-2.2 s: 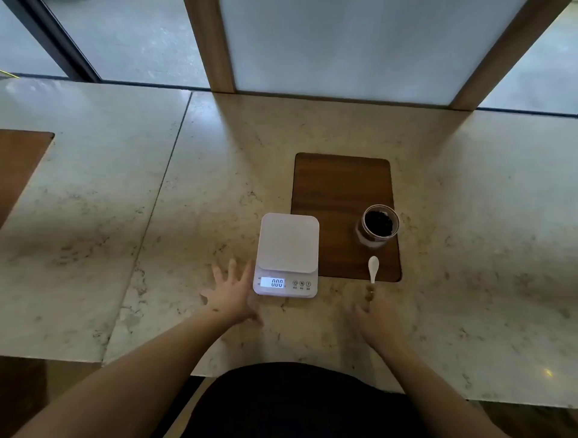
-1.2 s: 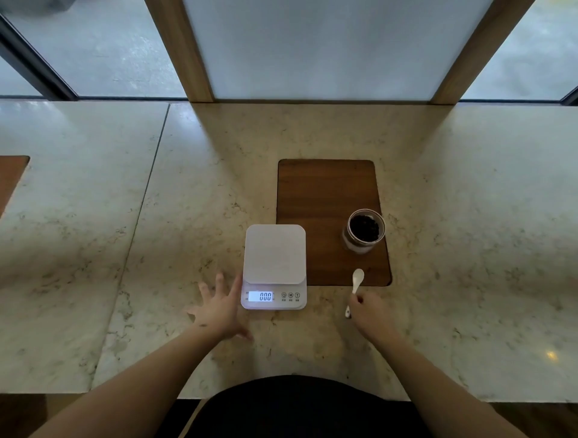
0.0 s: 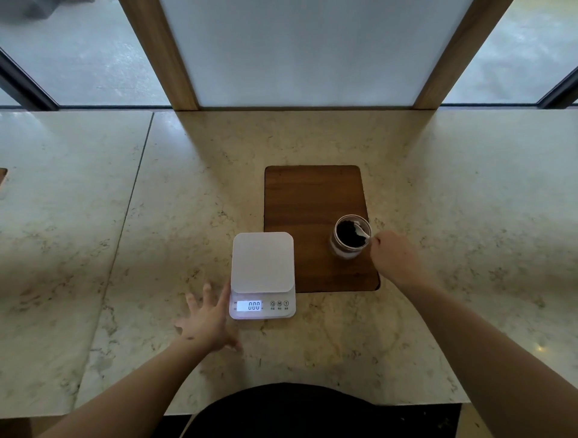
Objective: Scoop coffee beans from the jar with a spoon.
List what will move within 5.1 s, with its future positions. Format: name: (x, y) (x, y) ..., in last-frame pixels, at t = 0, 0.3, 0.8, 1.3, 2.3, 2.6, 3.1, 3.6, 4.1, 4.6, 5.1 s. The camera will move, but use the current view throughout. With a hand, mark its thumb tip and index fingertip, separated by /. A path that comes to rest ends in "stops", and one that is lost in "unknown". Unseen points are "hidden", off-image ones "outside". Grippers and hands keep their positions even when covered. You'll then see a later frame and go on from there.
right hand: (375, 237)/(381, 255) (372, 240)/(377, 257) (378, 241)/(372, 258) (375, 245)/(364, 260) (374, 254)/(360, 262) (374, 255)/(360, 263) (384, 246)/(380, 258) (377, 248)/(374, 259) (374, 249)/(366, 263) stops

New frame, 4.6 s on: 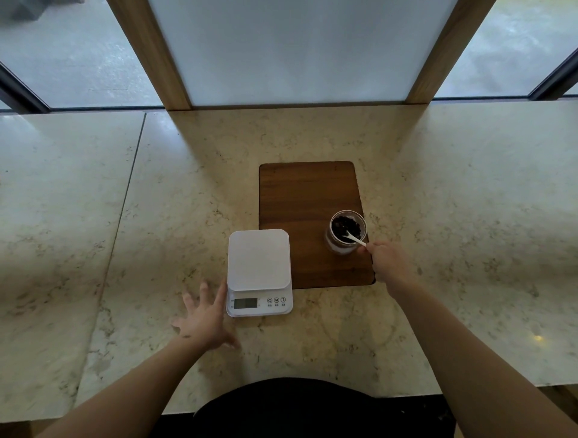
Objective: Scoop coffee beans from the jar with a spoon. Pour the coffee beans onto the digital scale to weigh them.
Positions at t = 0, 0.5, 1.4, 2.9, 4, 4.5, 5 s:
small white spoon: (358, 240) (358, 241) (359, 240) (355, 231) (299, 230) (276, 250) (278, 252)
right hand: (369, 245)/(358, 256) (370, 246)/(358, 256) (373, 248)/(360, 255) (370, 241)/(359, 246) (317, 237)/(305, 245) (293, 254)/(282, 264) (297, 254)/(285, 265)

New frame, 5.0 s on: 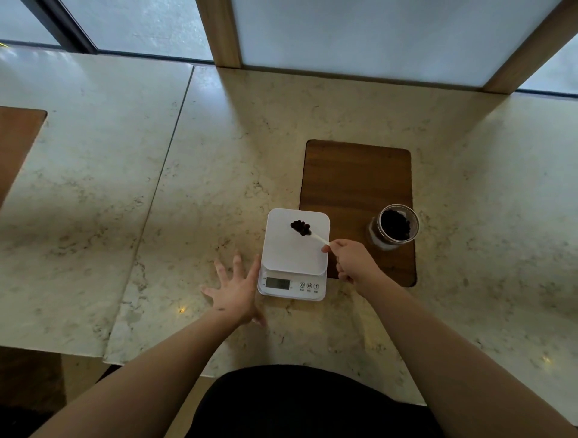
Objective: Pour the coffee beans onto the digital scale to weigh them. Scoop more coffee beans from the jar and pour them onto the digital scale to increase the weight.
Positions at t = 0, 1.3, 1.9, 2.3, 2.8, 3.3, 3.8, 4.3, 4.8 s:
small white spoon: (318, 238) (318, 240) (323, 236) (341, 269) (337, 278) (364, 266) (418, 235) (410, 234) (406, 236)
right hand: (337, 243)/(323, 252) (332, 249)/(334, 258) (333, 249)/(335, 260) (346, 286)/(335, 294) (343, 293)/(333, 302) (371, 282)/(359, 290) (433, 247)/(427, 261) (425, 242)/(423, 260) (418, 244)/(408, 253)

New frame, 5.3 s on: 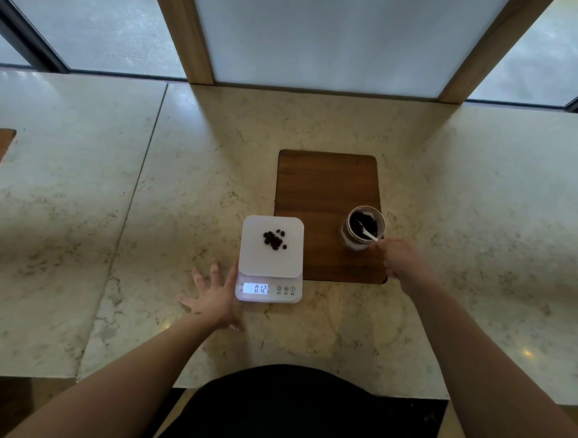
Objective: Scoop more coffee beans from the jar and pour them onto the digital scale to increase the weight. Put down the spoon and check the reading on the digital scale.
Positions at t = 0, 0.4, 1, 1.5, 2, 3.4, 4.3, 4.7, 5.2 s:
small white spoon: (371, 236) (371, 237) (372, 237) (374, 236) (378, 232) (299, 252) (300, 251) (307, 259) (336, 297)
right hand: (379, 243)/(368, 249) (380, 247)/(368, 250) (383, 248)/(370, 250) (384, 248)/(372, 250) (388, 245)/(383, 249) (314, 258)/(301, 266) (309, 259)/(312, 271) (316, 274)/(315, 281) (341, 314)/(335, 326)

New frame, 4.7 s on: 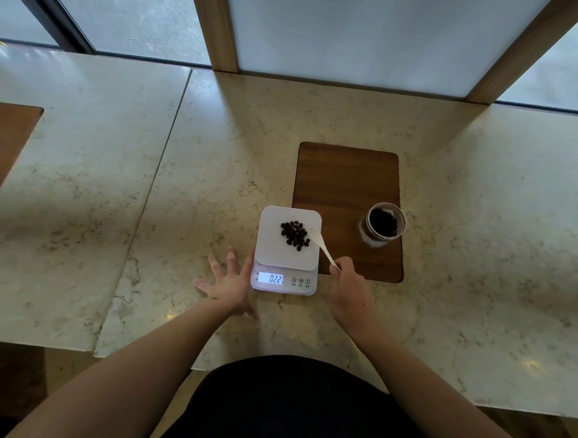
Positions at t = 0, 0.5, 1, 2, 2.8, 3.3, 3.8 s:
small white spoon: (326, 252) (351, 293) (378, 283) (373, 279) (374, 283) stops
right hand: (333, 268)/(332, 275) (354, 310)/(348, 322) (377, 296)/(369, 308) (368, 293)/(370, 297) (372, 296)/(377, 305) (309, 308)/(308, 279) (312, 310)/(311, 276)

